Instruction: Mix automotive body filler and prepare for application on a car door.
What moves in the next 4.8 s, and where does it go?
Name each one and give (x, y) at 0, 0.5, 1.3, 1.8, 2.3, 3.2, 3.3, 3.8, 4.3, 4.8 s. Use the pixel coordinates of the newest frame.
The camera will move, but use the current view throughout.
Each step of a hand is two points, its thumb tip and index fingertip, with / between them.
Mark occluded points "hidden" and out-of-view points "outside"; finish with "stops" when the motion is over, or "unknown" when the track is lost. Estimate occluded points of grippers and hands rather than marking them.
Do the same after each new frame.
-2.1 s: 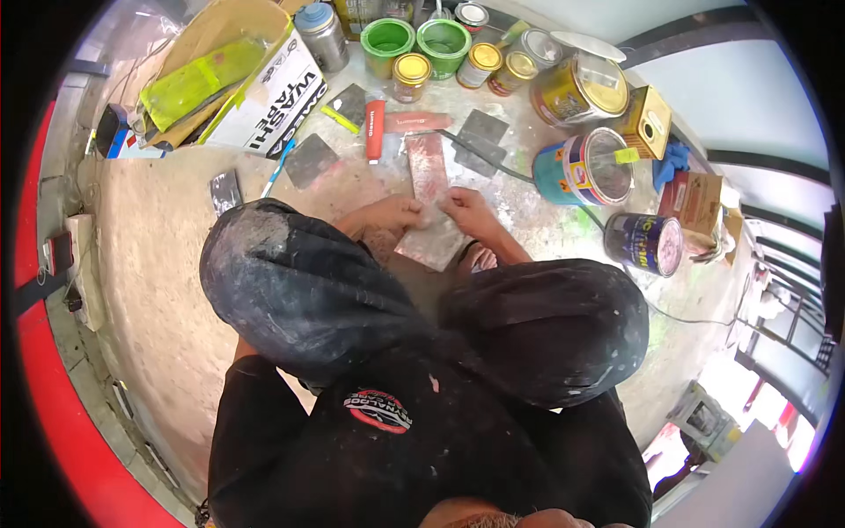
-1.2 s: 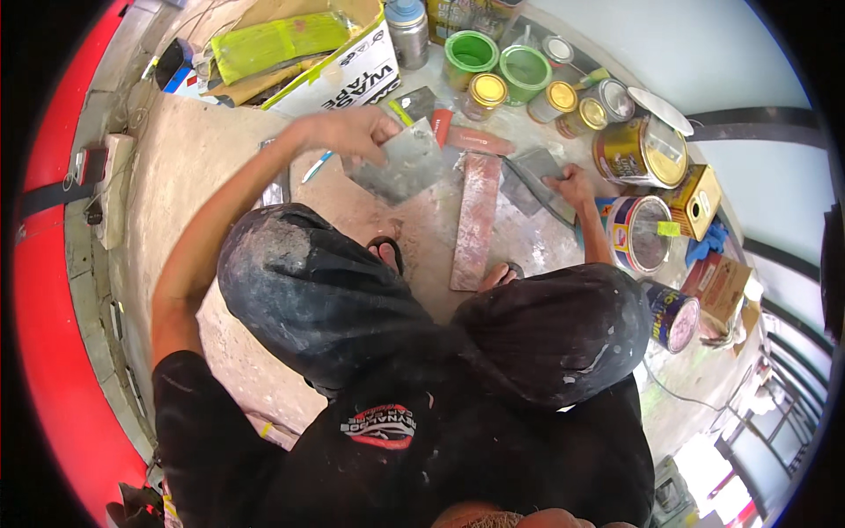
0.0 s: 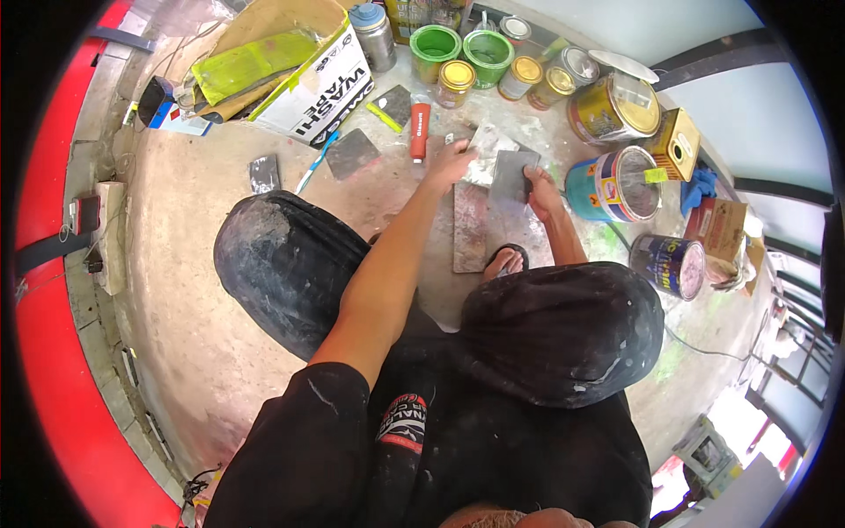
shiny filler-stained metal spreader plate: (490, 152) (477, 159) (493, 139) (492, 135) (479, 170) (484, 162) (491, 167) (491, 195) (492, 194) (480, 199)
plain gray metal spreader plate: (514, 176) (495, 211) (500, 186) (497, 180) (518, 216) (534, 208) (536, 207) (546, 201) stops
left hand: (472, 150)/(470, 146) (463, 163)/(459, 165) (478, 144)/(473, 145) (476, 140)/(474, 147) (468, 164)/(466, 174) (463, 158)/(466, 169) (472, 162)/(470, 176) (358, 160)/(326, 178) (368, 149)/(331, 152) (401, 123)/(374, 100)
right hand: (524, 167)/(517, 167) (506, 195)/(499, 198) (507, 168)/(501, 170) (506, 159)/(497, 159) (525, 197)/(518, 198) (508, 176)/(500, 178) (502, 174)/(495, 174) (500, 194)/(498, 195) (501, 195)/(502, 195) (495, 200)/(507, 207)

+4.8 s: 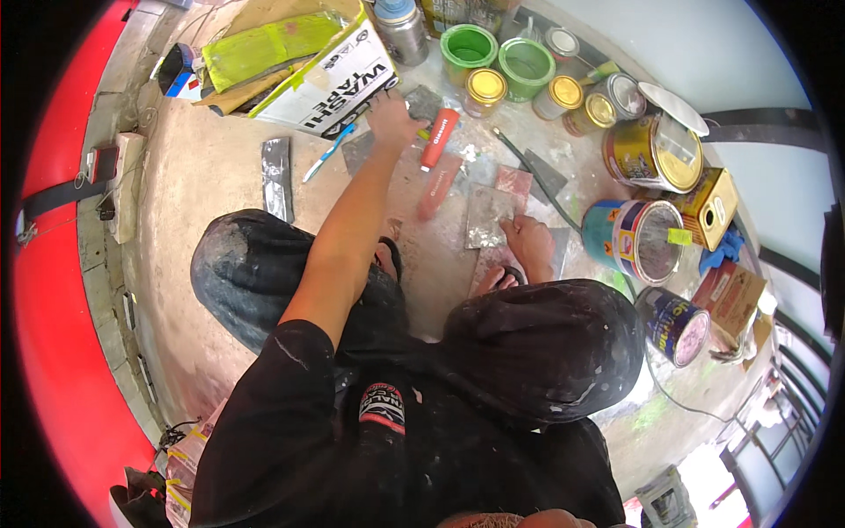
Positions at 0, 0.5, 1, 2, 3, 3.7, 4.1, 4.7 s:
shiny filler-stained metal spreader plate: (490, 216) (497, 228) (496, 247) (494, 242) (489, 237) (492, 242) (493, 245) (487, 237)
dark scraper with yellow grip edge: (422, 106) (449, 121) (484, 208) (507, 267) (504, 258) (502, 249) (528, 253) (511, 263)
left hand: (420, 123)/(395, 94) (447, 118)/(440, 124) (478, 199)/(480, 201) (497, 260)/(483, 274) (494, 242)/(490, 254) (485, 233)/(484, 252) (492, 219)/(478, 224) (503, 254)/(485, 274)
right hand: (504, 220)/(516, 229) (513, 231)/(525, 242) (509, 249)/(525, 247) (517, 250)/(512, 258) (506, 236)/(503, 242) (496, 234)/(497, 239) (508, 244)/(506, 247) (512, 241)/(508, 244)

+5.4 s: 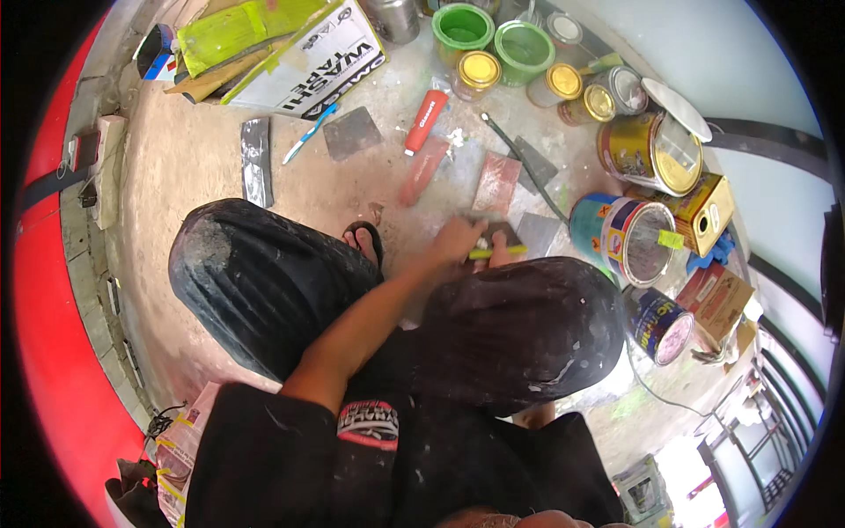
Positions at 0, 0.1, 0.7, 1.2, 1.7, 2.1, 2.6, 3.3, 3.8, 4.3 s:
shiny filler-stained metal spreader plate: (473, 224) (475, 219) (481, 228) (483, 188) (480, 212) (481, 215) (477, 213) (487, 205) hidden hidden
dark scraper with yellow grip edge: (498, 240) (492, 246) (513, 232) (532, 228) (499, 242) (492, 254) (492, 243) (505, 227) (497, 223) (501, 209)
left hand: (485, 219)/(473, 240) (477, 223)/(466, 238) (482, 203)/(464, 192) (465, 181)/(460, 175) (467, 238)/(454, 240) (474, 238)/(457, 266) (483, 232)/(469, 257) (489, 214)/(485, 226) (487, 205)/(482, 222) (479, 197)/(477, 217)
right hand: (497, 222)/(495, 227) (495, 213)/(494, 218) (522, 222)/(515, 224) (540, 222)/(536, 224) (510, 231)/(509, 237) (497, 230)/(497, 237) (495, 232)/(498, 241) (502, 219)/(498, 222) (503, 213)/(497, 213) (495, 208)/(489, 210)

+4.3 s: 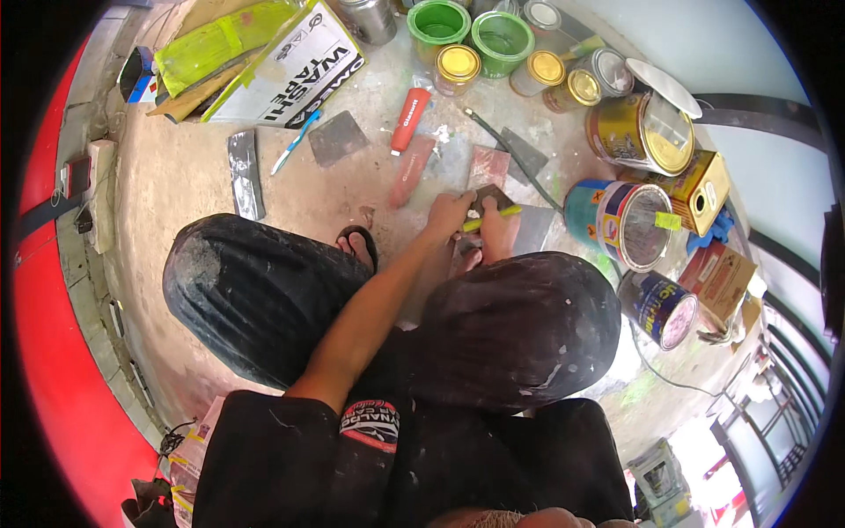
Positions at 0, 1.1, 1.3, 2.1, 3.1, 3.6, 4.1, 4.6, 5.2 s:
shiny filler-stained metal spreader plate: hidden hidden hidden (476, 210) hidden hidden (505, 208) (500, 207) (479, 210)
dark scraper with yellow grip edge: (491, 207) (495, 224) (491, 214) (519, 219) (488, 236) (486, 220) (538, 224) (526, 217) (519, 213)
left hand: (469, 197)/(468, 217) (483, 212)/(477, 235) (479, 201)/(479, 218) (476, 224)/(456, 198) (475, 214)/(475, 234) (473, 206)/(471, 227) (494, 231)/(500, 210) (507, 208)/(504, 194) (466, 198)/(460, 188)
right hand: (485, 206)/(480, 209) (495, 213)/(491, 215) (493, 208)/(488, 209) (522, 213)/(517, 215) (487, 222)/(481, 223) (485, 210)/(480, 213) (544, 220)/(543, 232) (530, 211)/(529, 214) (517, 205)/(514, 206)

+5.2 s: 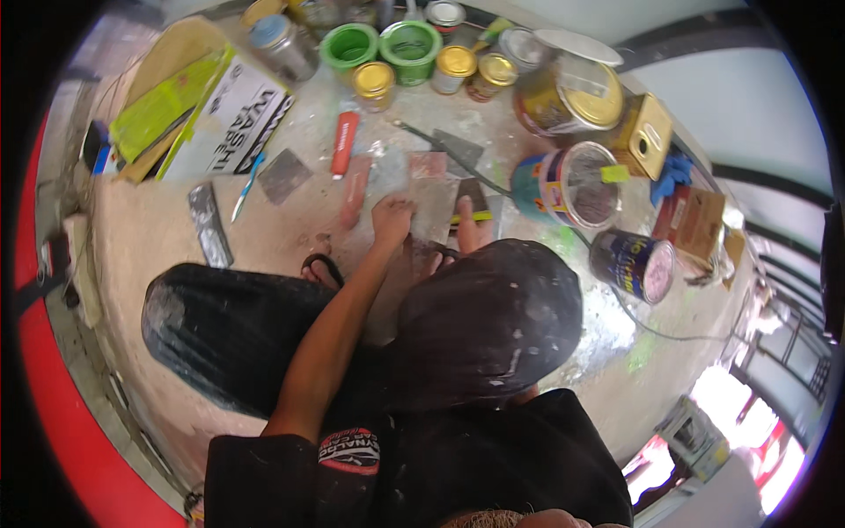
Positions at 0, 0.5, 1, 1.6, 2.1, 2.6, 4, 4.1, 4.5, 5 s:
shiny filler-stained metal spreader plate: (430, 211) (432, 213) (423, 210) (437, 151) (439, 150) (460, 157) hidden hidden hidden hidden
dark scraper with yellow grip edge: (470, 205) (474, 214) (448, 201) (456, 165) (458, 167) (429, 155) (452, 220) (444, 246) (442, 225) (432, 227)
left hand: (415, 203)/(408, 195) (418, 217)/(411, 215) (436, 190)/(436, 197) (439, 160)/(434, 169) (441, 160)/(441, 163) (405, 154)/(406, 166) (430, 220)/(431, 237) (429, 232)/(425, 245) (427, 222)/(426, 239) (415, 220)/(415, 234)
right hand: (466, 197)/(465, 200) (482, 204)/(481, 204) (453, 203)/(451, 204) (562, 118)/(610, 66) (568, 116)/(605, 67) (549, 136)/(587, 105) (437, 217)/(439, 222) (432, 218)/(435, 222) (433, 222)/(437, 223) (423, 226)/(428, 227)

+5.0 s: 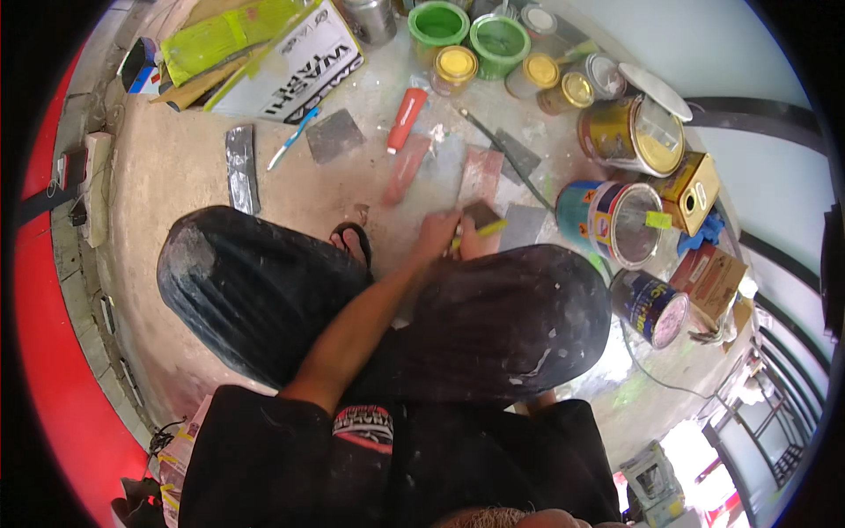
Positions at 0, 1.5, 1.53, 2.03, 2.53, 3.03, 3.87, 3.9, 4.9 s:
shiny filler-stained metal spreader plate: hidden (471, 231) (469, 230) (463, 218) (467, 218) hidden hidden hidden (468, 190)
dark scraper with yellow grip edge: (479, 222) (517, 235) (516, 236) (496, 243) (503, 239) (499, 227) (490, 224) (489, 229) (536, 227)
left hand: (465, 210)/(459, 224) (463, 223)/(460, 202) (462, 222)/(457, 205) (485, 233)/(467, 254) (486, 225)/(477, 242) (480, 207)/(480, 228) (473, 210)/(470, 226) (472, 212)/(467, 229) (464, 175)/(453, 172)
right hand: (471, 219)/(475, 220) (510, 231)/(493, 254) (508, 232)/(491, 254) (494, 217)/(487, 224) (494, 218)/(492, 220) (489, 222)/(488, 223) (480, 206)/(481, 213) (479, 208)/(481, 215) (532, 222)/(529, 225)

